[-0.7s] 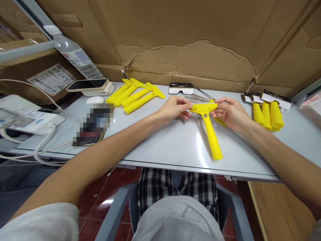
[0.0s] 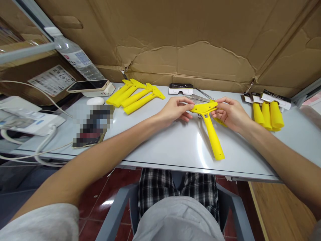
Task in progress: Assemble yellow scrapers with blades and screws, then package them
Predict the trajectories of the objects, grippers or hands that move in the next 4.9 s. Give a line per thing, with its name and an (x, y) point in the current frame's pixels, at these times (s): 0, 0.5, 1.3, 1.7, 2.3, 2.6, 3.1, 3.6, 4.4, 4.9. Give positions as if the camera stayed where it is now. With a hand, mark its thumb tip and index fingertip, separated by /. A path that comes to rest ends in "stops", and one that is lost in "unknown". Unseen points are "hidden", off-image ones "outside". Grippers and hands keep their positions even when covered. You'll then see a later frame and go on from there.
left hand: (195, 106)/(194, 105) (195, 108)/(196, 105) (195, 109)/(197, 107) (195, 109)/(196, 104) (195, 109)/(194, 114) (195, 109)/(193, 114) (195, 110)/(193, 115) (194, 109)/(194, 114) (193, 106)/(192, 111) (192, 107)/(191, 113)
right hand: (214, 107)/(215, 102) (214, 106)/(215, 102) (215, 105)/(214, 102) (211, 108)/(214, 103) (212, 108)/(214, 104) (212, 108)/(214, 104) (211, 107)/(212, 106) stops

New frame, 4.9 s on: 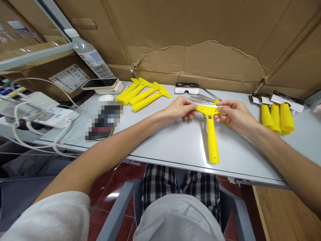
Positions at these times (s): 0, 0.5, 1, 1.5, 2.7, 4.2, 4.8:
yellow scraper: (211, 127) (210, 125) (212, 126) (207, 129) (211, 126) (210, 113) (209, 115)
metal scraper blade: (207, 105) (207, 103) (207, 105) (207, 107) (208, 104) (217, 93) (215, 95)
left hand: (197, 107)/(197, 113) (198, 101)/(198, 107) (200, 103)/(196, 108) (201, 106)/(198, 117) (198, 105)/(198, 112) (194, 112)/(199, 112) (193, 112)/(194, 113)
right hand: (216, 110)/(216, 106) (216, 109)/(216, 103) (216, 109)/(216, 102) (214, 110)/(212, 106) (217, 109)/(216, 111) (224, 101)/(222, 104) (223, 102)/(222, 106)

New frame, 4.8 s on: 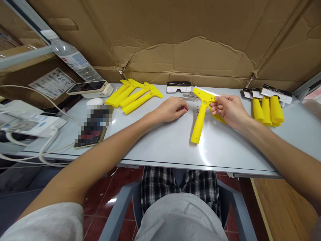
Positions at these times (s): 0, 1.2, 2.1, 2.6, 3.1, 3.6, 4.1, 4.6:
yellow scraper: (202, 112) (197, 121) (197, 122) (197, 121) (198, 120) (198, 120) (198, 120) (195, 115)
metal scraper blade: (206, 92) (201, 99) (199, 102) (201, 101) (203, 99) (203, 99) (203, 99) (205, 96)
left hand: (185, 111)/(187, 112) (190, 101)/(190, 101) (190, 104)/(191, 105) (191, 103)/(192, 99) (189, 105)/(193, 99) (190, 105)/(193, 102) (190, 104)/(193, 101) (200, 121)/(195, 96)
right hand: (214, 98)/(214, 102) (208, 105)/(206, 108) (205, 106)/(205, 110) (206, 105)/(206, 108) (207, 104)/(208, 107) (207, 103)/(208, 108) (208, 104)/(208, 108) (210, 102)/(208, 105)

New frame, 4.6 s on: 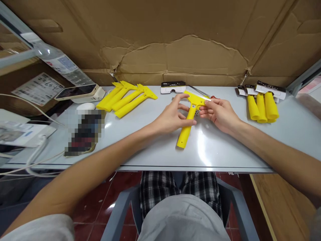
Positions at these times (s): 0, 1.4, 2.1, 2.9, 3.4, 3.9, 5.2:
yellow scraper: (191, 115) (187, 109) (186, 109) (186, 109) (185, 109) (184, 106) (180, 114)
metal scraper blade: (200, 96) (199, 101) (199, 103) (199, 102) (198, 102) (197, 96) (195, 93)
left hand: (195, 122)/(189, 96) (185, 115)/(191, 97) (185, 115)/(190, 98) (183, 114)/(189, 97) (181, 115)/(189, 98) (185, 111)/(190, 94) (191, 115)/(193, 110)
right hand: (204, 101)/(203, 105) (196, 113)/(200, 113) (195, 113)/(198, 114) (194, 112)/(199, 113) (194, 111)/(197, 113) (200, 98)/(201, 106) (200, 104)/(198, 103)

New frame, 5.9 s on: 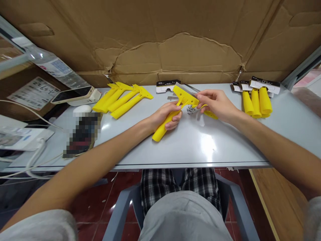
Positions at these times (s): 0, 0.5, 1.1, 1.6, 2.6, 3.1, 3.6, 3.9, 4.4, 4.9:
yellow scraper: (175, 111) (171, 110) (170, 108) (171, 107) (170, 108) (172, 109) (176, 112) (175, 112) (179, 118) (178, 118)
metal scraper blade: (187, 90) (179, 88) (176, 86) (178, 86) (180, 86) (181, 87) (187, 90) (185, 90) (185, 94) (183, 94)
red-handled screwdriver: (199, 92) (207, 95) (205, 95) (199, 93) stops
left hand: (184, 108)/(185, 107) (183, 107)/(175, 106) (181, 106)/(174, 103) (182, 107)/(174, 104) (178, 110)/(173, 105) (181, 110)/(175, 106) (185, 115)/(185, 108) (185, 115)/(186, 108) (188, 117)/(181, 114) (187, 117)/(180, 115)
right hand: (195, 96)/(194, 99) (208, 100)/(205, 100) (209, 97)/(209, 94) (196, 110)/(194, 110) (201, 104)/(201, 105) (199, 101)/(198, 101) (195, 100)/(195, 99) (194, 103)/(194, 100) (195, 101)/(193, 100) (192, 103)/(192, 103)

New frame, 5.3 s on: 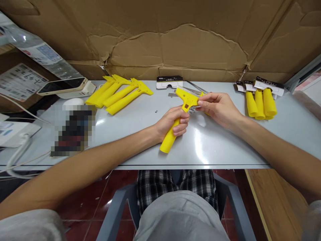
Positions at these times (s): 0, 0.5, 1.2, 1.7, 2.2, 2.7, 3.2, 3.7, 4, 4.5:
yellow scraper: (181, 117) (180, 116) (180, 116) (180, 115) (176, 111) stops
metal scraper blade: (188, 92) (187, 92) (188, 92) (190, 91) (184, 87) (183, 86) (178, 85) stops
red-handled screwdriver: (206, 92) (206, 92) (206, 92) (206, 92) (210, 93) (239, 62) (244, 68) (245, 68) (244, 68) (248, 61)
left hand: (191, 117)/(184, 113) (190, 115)/(182, 113) (191, 116)/(183, 114) (190, 114)/(181, 113) (185, 109)/(176, 108) (184, 107)/(175, 108) stops
right hand: (197, 102)/(196, 101) (197, 100)/(198, 95) (198, 100)/(204, 94) (205, 91)/(207, 90) (211, 100)/(214, 98) (242, 62)/(247, 59) (256, 62)/(265, 60) (257, 62)/(267, 60) (256, 63)/(266, 61) (254, 57)/(268, 52)

